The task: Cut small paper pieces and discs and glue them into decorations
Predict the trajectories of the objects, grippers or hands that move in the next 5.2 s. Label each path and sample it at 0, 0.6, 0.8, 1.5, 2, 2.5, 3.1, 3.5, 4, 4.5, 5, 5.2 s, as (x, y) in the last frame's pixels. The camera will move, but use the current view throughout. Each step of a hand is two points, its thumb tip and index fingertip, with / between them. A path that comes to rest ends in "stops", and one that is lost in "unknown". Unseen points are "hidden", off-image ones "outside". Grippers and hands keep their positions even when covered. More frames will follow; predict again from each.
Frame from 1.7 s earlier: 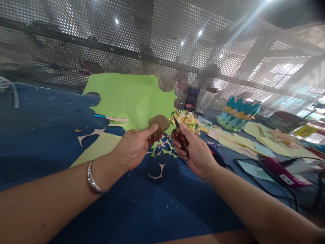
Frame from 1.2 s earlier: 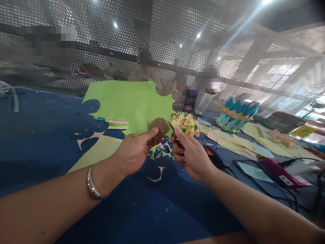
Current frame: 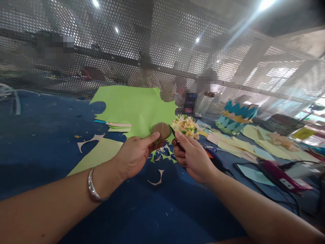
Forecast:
green paper sheet with scalloped cut edges: (136, 110) (138, 108) (140, 107) (143, 97) (152, 98) (156, 95) (156, 92) (157, 81) (163, 75) (167, 91) (169, 99) (170, 98)
large brown cardboard disc: (161, 131) (163, 133) (163, 134) (162, 133) (159, 132) (157, 133) (156, 132) (156, 132) (156, 130) (162, 137) stops
left hand: (164, 132)/(166, 131) (165, 133)/(168, 131) (166, 133)/(169, 133) (168, 134)/(157, 144) (162, 132)/(144, 135) (160, 130)/(151, 126) (158, 132)/(147, 125) (159, 130)/(147, 126) (158, 133)/(142, 131) (165, 135)/(157, 128) (165, 135)/(160, 123) (164, 136)/(159, 125)

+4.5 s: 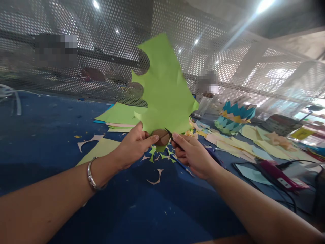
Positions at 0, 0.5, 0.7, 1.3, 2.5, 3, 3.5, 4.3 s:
green paper sheet with scalloped cut edges: (165, 91) (167, 100) (168, 99) hidden (161, 118) (165, 118) (168, 120) (167, 130)
large brown cardboard disc: (160, 137) (160, 138) (160, 138) hidden (156, 131) (163, 139) stops

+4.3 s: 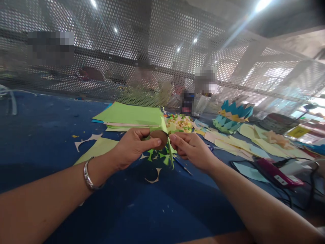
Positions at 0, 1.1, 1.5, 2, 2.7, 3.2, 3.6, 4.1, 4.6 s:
green paper sheet with scalloped cut edges: (165, 129) (164, 145) (163, 145) (165, 153) (166, 143) (167, 150) (169, 148) (169, 156) (169, 148)
large brown cardboard disc: (158, 139) (158, 147) (157, 147) (161, 142) (155, 133) (160, 139) (159, 139) (162, 142) (158, 136)
small dark red scissors: (169, 137) (168, 142) (172, 139) (178, 133) (169, 134) (170, 135) (171, 135) (177, 134) (173, 131)
left hand: (164, 141)/(164, 140) (161, 152)/(160, 154) (163, 152)/(163, 152) (168, 144)/(169, 140) (163, 133)/(162, 131) (167, 141)/(167, 138) (167, 141)/(166, 140) (171, 145)/(166, 140) (167, 135)/(164, 134)
right hand: (169, 135)/(177, 150) (167, 142)/(182, 153) (163, 145)/(170, 147) (166, 141)/(171, 141) (171, 132)/(172, 147) (171, 133)/(176, 149) (171, 132)/(178, 147) (166, 141)/(172, 143) (175, 132)/(173, 144)

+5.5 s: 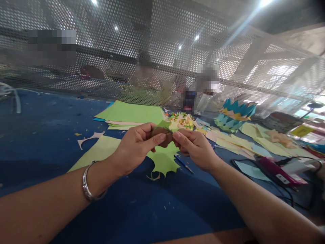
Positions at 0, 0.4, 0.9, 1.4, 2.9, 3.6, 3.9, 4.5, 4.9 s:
large brown cardboard disc: (162, 137) (161, 136) (160, 137) (159, 138) (156, 145) (155, 150) (154, 151) (157, 154) (172, 175)
small dark red scissors: (172, 134) (172, 134) (172, 134) (171, 135) (169, 141) (168, 143) (168, 143) (173, 136) (173, 136)
left hand: (169, 135)/(167, 136) (168, 135)/(167, 135) (168, 136)/(168, 138) (167, 139)/(164, 142) (162, 150)/(163, 150) (162, 155)/(161, 156) (161, 156)/(160, 158) (166, 154)/(159, 155) (178, 167)/(155, 177)
right hand: (174, 133)/(178, 148) (172, 135)/(180, 148) (172, 136)/(180, 149) (172, 138)/(182, 150) (168, 142)/(182, 151) (167, 146)/(179, 154) (167, 147)/(180, 153) (170, 139)/(183, 146) (169, 140)/(181, 145)

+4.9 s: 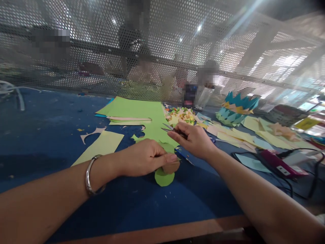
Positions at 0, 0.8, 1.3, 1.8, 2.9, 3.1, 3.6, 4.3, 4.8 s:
green paper sheet with scalloped cut edges: (157, 136) (159, 145) (159, 139) (152, 114) (161, 115) (162, 117) (161, 130) (165, 136) (165, 136)
large brown cardboard disc: (171, 164) (145, 166) stops
small dark red scissors: (173, 129) (173, 132) (170, 137) (181, 125) (178, 124) (177, 125) (174, 132) (167, 135) (170, 135)
small brown cardboard disc: hidden hidden hidden hidden hidden (155, 140) (153, 136) (158, 139) (162, 136)
left hand: (178, 159)/(155, 168) (151, 147)/(143, 138) (153, 135)/(147, 139) (147, 112)/(140, 122) (159, 124)/(148, 127) (164, 133)/(152, 135) (158, 135)/(151, 131) (165, 136)/(160, 132) (164, 135)/(161, 135)
right hand: (169, 133)/(181, 138) (167, 134)/(179, 139) (164, 143)/(170, 140) (173, 125)/(178, 132) (171, 128)/(176, 129) (169, 132)/(173, 131) (173, 136)/(176, 138) (160, 140)/(165, 136) (160, 142)/(164, 136)

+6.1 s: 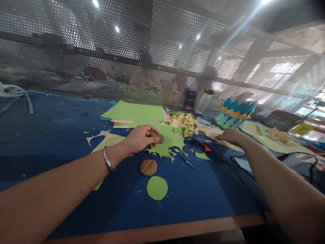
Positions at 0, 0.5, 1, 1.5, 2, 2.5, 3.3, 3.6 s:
small dark red scissors: (217, 135) (222, 135) (207, 130) (182, 122) (180, 123) (179, 125) (177, 129) (177, 128)
small brown cardboard disc: (160, 138) (160, 139) (169, 137) (166, 134) (170, 138) (168, 139) (167, 138) (165, 136)
pale yellow paper piece: (215, 136) (217, 137) (200, 134) (170, 130) (170, 127) (168, 128) (166, 127) (164, 125)
left hand: (161, 139)/(159, 136) (161, 139)/(159, 136) (170, 136)/(164, 136) (169, 135)/(162, 135) (171, 138)/(165, 137) (172, 140)/(165, 130) (170, 138)/(169, 135) (170, 135)/(168, 133)
right hand: (216, 138)/(218, 136) (218, 131)/(221, 130) unknown

